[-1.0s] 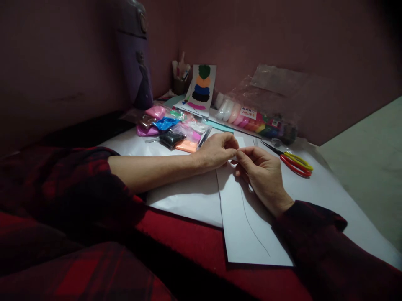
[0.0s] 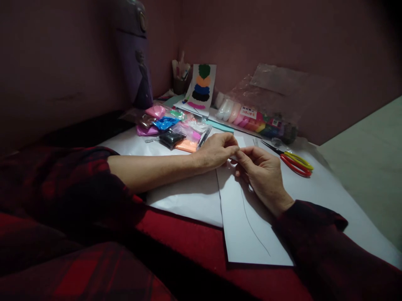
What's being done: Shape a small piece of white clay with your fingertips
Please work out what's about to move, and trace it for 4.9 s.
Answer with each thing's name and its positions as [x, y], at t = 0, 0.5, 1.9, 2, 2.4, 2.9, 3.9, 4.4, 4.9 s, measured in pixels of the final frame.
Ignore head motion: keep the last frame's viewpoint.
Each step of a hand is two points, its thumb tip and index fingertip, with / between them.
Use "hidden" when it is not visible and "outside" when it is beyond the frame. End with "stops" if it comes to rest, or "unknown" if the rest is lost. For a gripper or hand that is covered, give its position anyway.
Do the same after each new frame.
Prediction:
right hand: [234, 149]/[235, 155] [234, 150]/[234, 156] [233, 151]/[236, 153] [233, 151]/[237, 153] [233, 152]/[237, 153] [234, 152]/[238, 153] [240, 147]/[243, 152] [242, 146]/[243, 153] [239, 147]/[241, 151]

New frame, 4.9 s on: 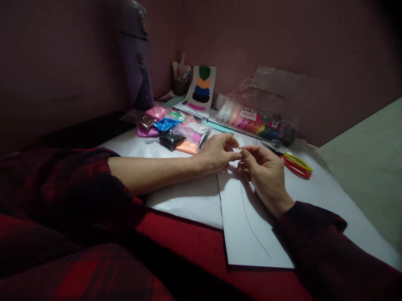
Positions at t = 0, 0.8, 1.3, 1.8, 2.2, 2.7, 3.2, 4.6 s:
left hand: [244, 154]/[238, 150] [240, 155]/[236, 156] [241, 155]/[237, 155] [239, 156]/[236, 157] [236, 158]/[236, 157] stops

